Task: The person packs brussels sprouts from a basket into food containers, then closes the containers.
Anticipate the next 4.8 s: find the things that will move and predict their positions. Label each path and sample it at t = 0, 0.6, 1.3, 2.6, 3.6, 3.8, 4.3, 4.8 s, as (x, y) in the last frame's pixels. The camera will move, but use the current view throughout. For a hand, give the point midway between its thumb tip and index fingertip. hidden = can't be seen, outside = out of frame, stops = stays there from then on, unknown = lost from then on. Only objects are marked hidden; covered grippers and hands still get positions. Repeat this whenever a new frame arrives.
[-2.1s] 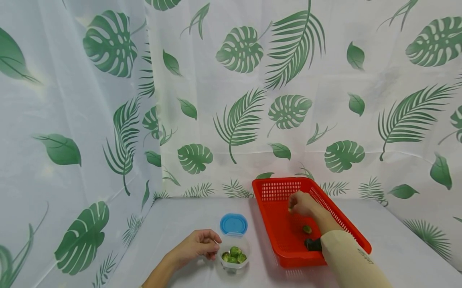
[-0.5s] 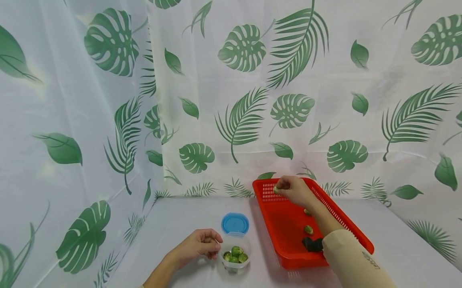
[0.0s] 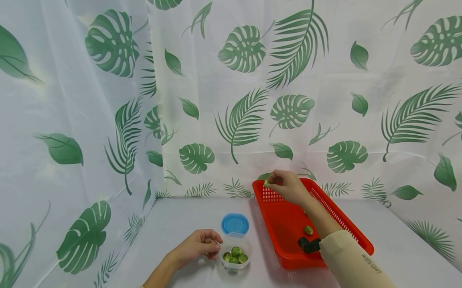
green brussels sprout: (266, 184) (256, 181) (244, 185) (236, 200) (235, 209) (235, 210) (235, 217) (235, 224)
right hand: (274, 184) (264, 182) (252, 187) (245, 201) (244, 210) (244, 211) (243, 219) (243, 226)

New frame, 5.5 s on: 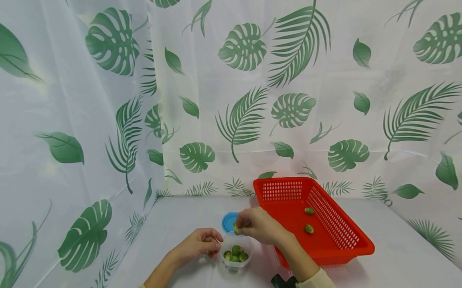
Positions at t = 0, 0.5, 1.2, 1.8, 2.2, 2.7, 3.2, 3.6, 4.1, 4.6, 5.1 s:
green brussels sprout: (237, 230) (238, 234) (240, 239) (241, 244) (242, 245) stops
right hand: (244, 230) (244, 235) (245, 240) (247, 244) (247, 245) (247, 245) (248, 246) (248, 245) (247, 245) (241, 234) (241, 221)

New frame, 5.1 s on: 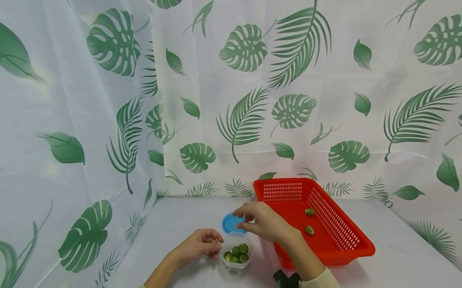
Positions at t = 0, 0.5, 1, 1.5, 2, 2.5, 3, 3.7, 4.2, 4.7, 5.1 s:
right hand: (242, 222) (247, 208) (255, 196) (264, 185) (274, 182) (281, 178) (286, 180) (293, 184) (297, 189) (298, 194) (300, 205)

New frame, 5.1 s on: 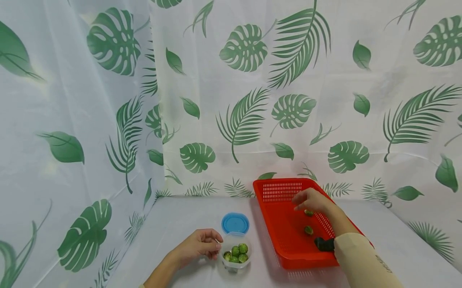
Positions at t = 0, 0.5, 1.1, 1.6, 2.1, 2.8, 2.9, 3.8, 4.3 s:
right hand: (300, 205) (302, 210) (306, 215) (309, 220) (310, 225) (311, 229) (311, 229) (310, 228) (308, 226)

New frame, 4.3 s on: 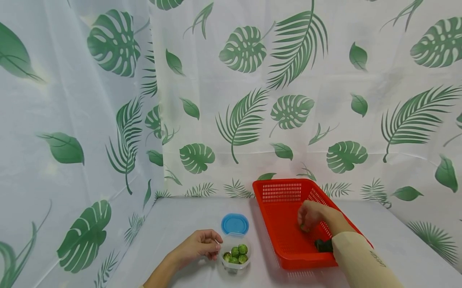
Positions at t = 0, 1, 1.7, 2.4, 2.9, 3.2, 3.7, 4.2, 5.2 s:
green brussels sprout: (305, 229) (295, 214) (285, 201) (274, 190) (266, 185) (261, 183) (255, 184) (247, 188) (235, 202)
right hand: (307, 226) (298, 213) (288, 201) (278, 189) (271, 184) (267, 182) (260, 185) (254, 189) (242, 201)

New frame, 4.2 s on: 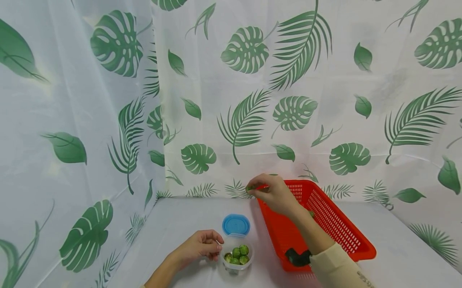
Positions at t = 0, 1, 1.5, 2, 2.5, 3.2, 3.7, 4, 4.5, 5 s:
green brussels sprout: (249, 189) (237, 203) (237, 209) (236, 215) (237, 217) (236, 222) (233, 232) (233, 235) (232, 237) (231, 241)
right hand: (255, 190) (244, 202) (243, 208) (241, 214) (242, 216) (241, 221) (239, 231) (239, 235) (238, 238) (237, 241)

